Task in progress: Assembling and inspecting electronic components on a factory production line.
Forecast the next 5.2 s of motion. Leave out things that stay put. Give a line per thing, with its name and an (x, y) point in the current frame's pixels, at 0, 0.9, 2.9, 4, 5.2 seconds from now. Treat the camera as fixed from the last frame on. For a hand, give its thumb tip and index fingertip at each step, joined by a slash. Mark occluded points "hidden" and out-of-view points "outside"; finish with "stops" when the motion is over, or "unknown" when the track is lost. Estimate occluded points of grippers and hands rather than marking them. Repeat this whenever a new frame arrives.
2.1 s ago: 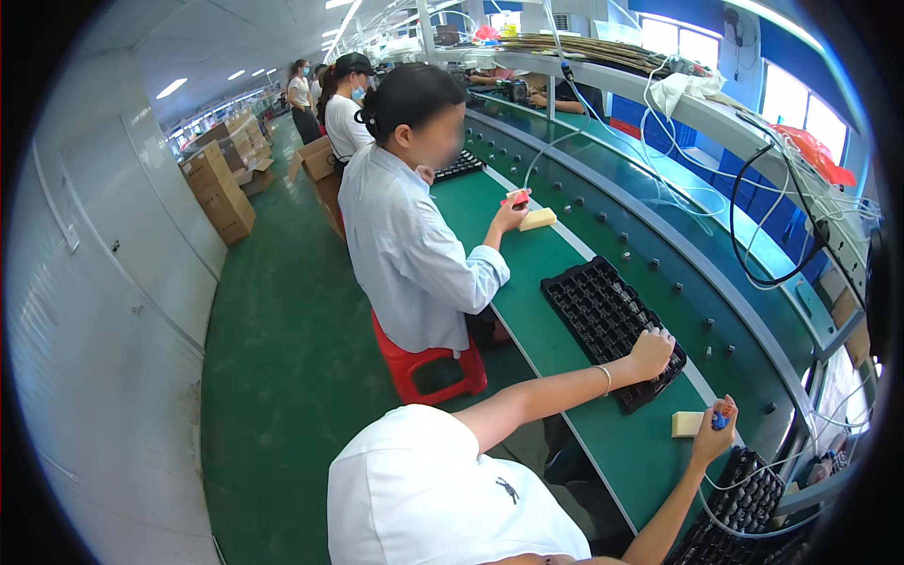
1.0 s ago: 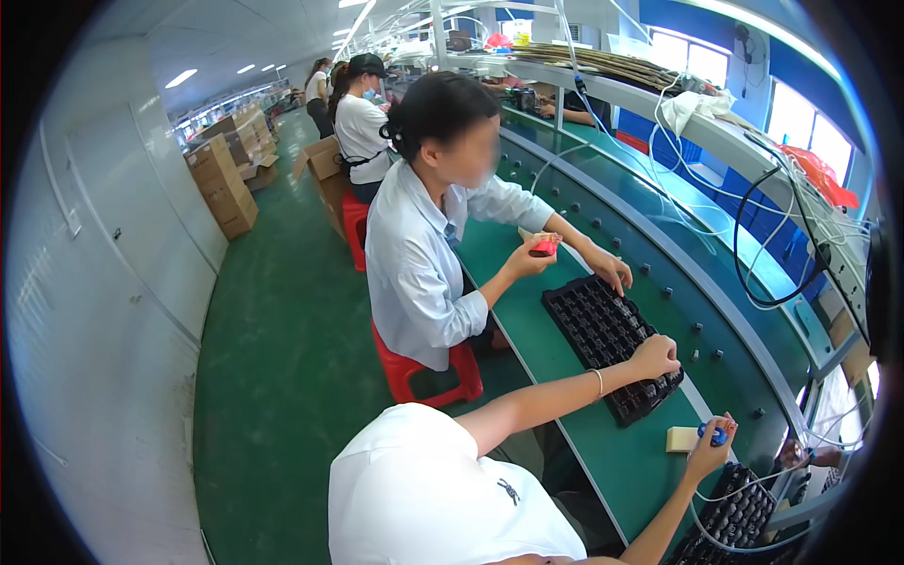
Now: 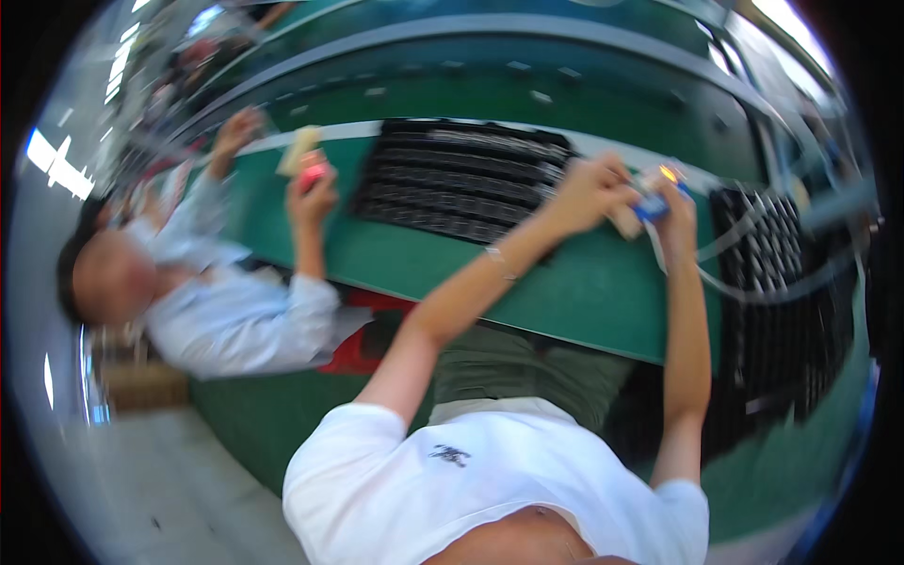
blue handheld tester with cable: (654, 198) (649, 204) (666, 200) (639, 94) (687, 195)
left hand: (635, 199)/(624, 188) (628, 208)/(614, 195) (622, 196)/(620, 204) (590, 248)/(576, 248) unknown
right hand: (666, 179)/(653, 178) (657, 192)/(636, 184) (653, 214)/(669, 193) (631, 101)/(641, 81) (669, 185)/(679, 166)

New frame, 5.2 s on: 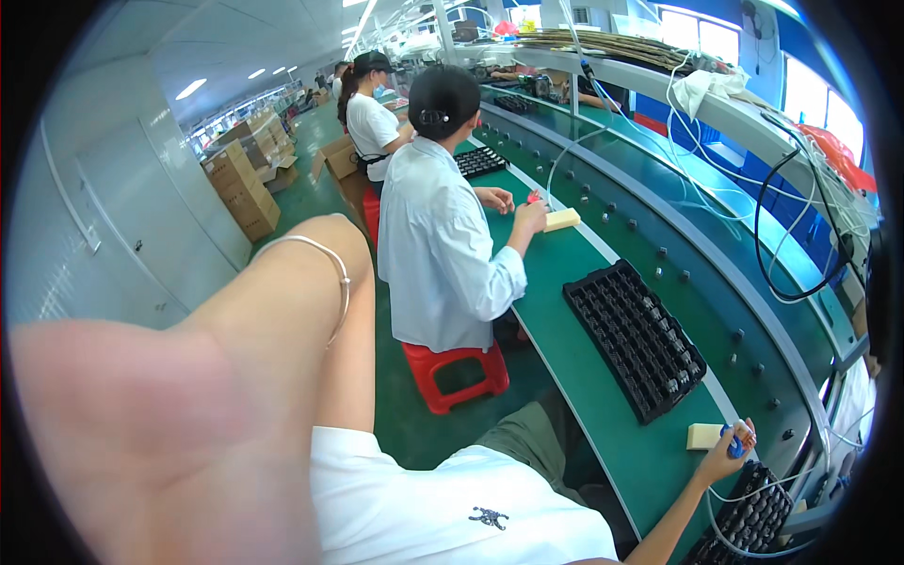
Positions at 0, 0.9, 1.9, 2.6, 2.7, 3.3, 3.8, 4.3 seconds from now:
blue handheld tester with cable: (736, 442) (732, 439) (736, 438) (734, 441) (733, 444) (729, 451) (716, 452) (713, 452)
small gray pronged component: hidden hidden hidden hidden hidden hidden (706, 405) (704, 429)
left hand: outside (235, 487)/(132, 430) (630, 345)/(626, 341) (620, 326)/(619, 320) (620, 321)/(618, 316) (649, 303)/(641, 298) (708, 396)/(707, 395) (703, 437)/(703, 425)
right hand: (731, 429)/(745, 421) (729, 427)/(739, 421) (733, 428)/(745, 420) (728, 430)/(740, 422) (728, 433)/(741, 425) (725, 439)/(739, 430) (710, 443)/(726, 431) (715, 442)/(719, 437)

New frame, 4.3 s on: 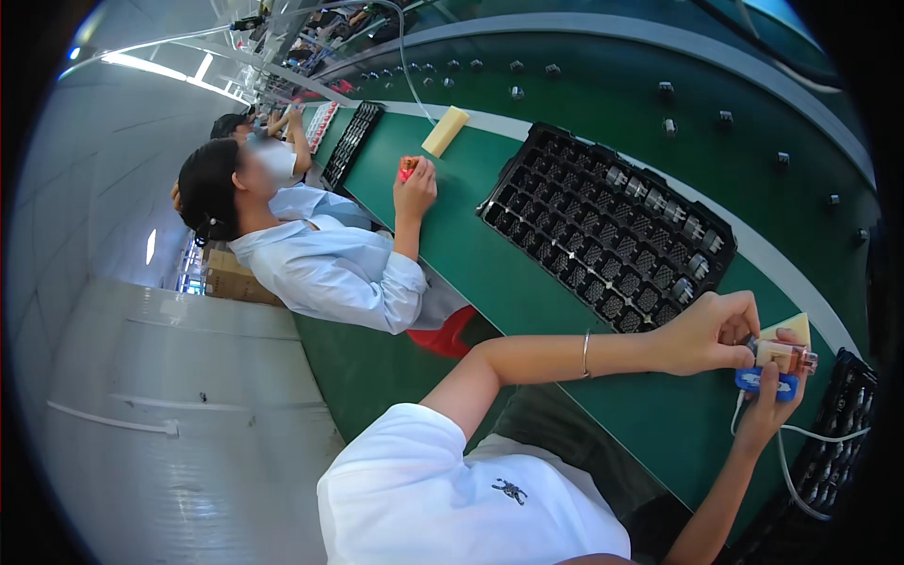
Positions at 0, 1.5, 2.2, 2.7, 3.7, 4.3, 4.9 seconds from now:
blue handheld tester with cable: (773, 371) (782, 362) (781, 364) (774, 358) (757, 337) (805, 348) (790, 341)
small gray pronged component: (749, 346) (752, 343) (751, 346) (749, 340) (731, 328) (781, 336) hidden
left hand: (747, 362)/(746, 338) (750, 367)/(742, 332) (750, 373)/(742, 335) (748, 363)/(744, 336) (739, 347)/(736, 313) (674, 276)/(654, 255) (675, 263)/(659, 259)
right hand: (773, 360)/(782, 337) (793, 353)/(783, 329) (790, 356)/(784, 332) (780, 351)/(774, 328) (764, 333)/(752, 313) (788, 343)/(815, 328) (771, 343)/(798, 328)

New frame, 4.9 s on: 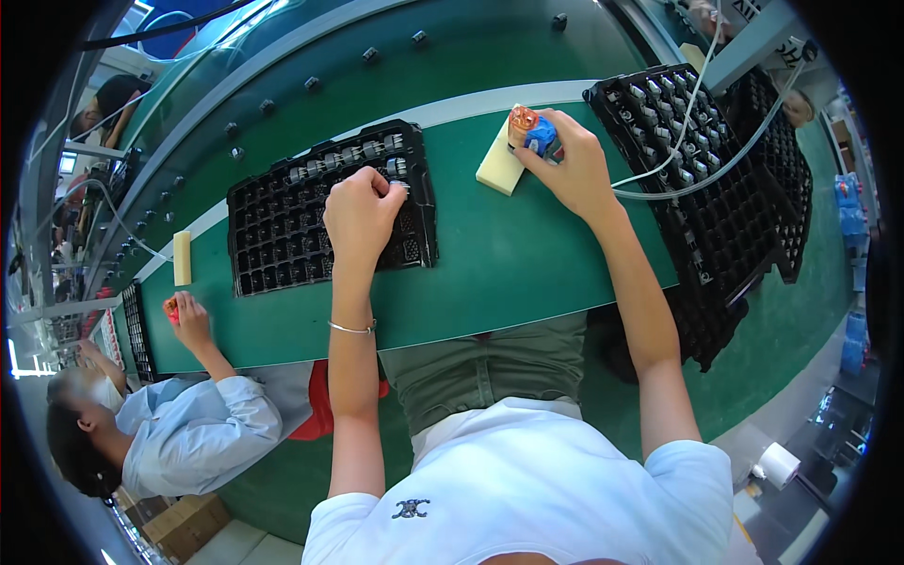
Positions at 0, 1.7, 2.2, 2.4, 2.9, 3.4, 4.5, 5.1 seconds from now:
blue handheld tester with cable: (534, 131) (622, 129) (787, 149) (763, 150) (775, 161) (552, 188) (536, 124) (525, 129)
small gray pronged component: (400, 188) (449, 188) (456, 190) (460, 193) (465, 188) (477, 217) (486, 147) (507, 152)
left hand: (392, 184)/(380, 195) (436, 169)/(458, 173) (444, 171)/(463, 177) (448, 172)/(467, 179) (454, 176)/(460, 172) (496, 222)/(476, 202) (379, 174)/(362, 170) (291, 170)/(279, 182)
right hand: (519, 149)/(531, 118) (599, 140)/(612, 107) (769, 135)/(773, 141) (753, 144)/(758, 154) (764, 148)/(766, 160) (554, 171)/(530, 153) (519, 138)/(517, 112) (513, 151)/(526, 113)

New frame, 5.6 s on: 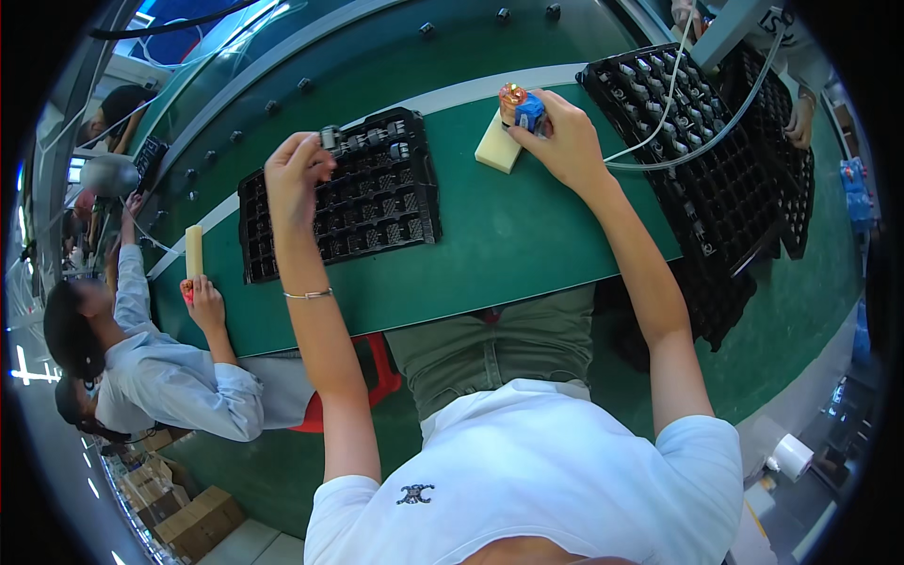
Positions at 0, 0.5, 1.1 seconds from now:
blue handheld tester with cable: (523, 109) (520, 96) (458, 28)
small gray pronged component: (331, 138) (438, 145) (437, 130)
left hand: (312, 136)/(323, 140) (436, 134)/(457, 134) (446, 129)/(446, 127)
right hand: (512, 129)/(524, 94) (511, 112)/(518, 78) (453, 43)/(467, 26)

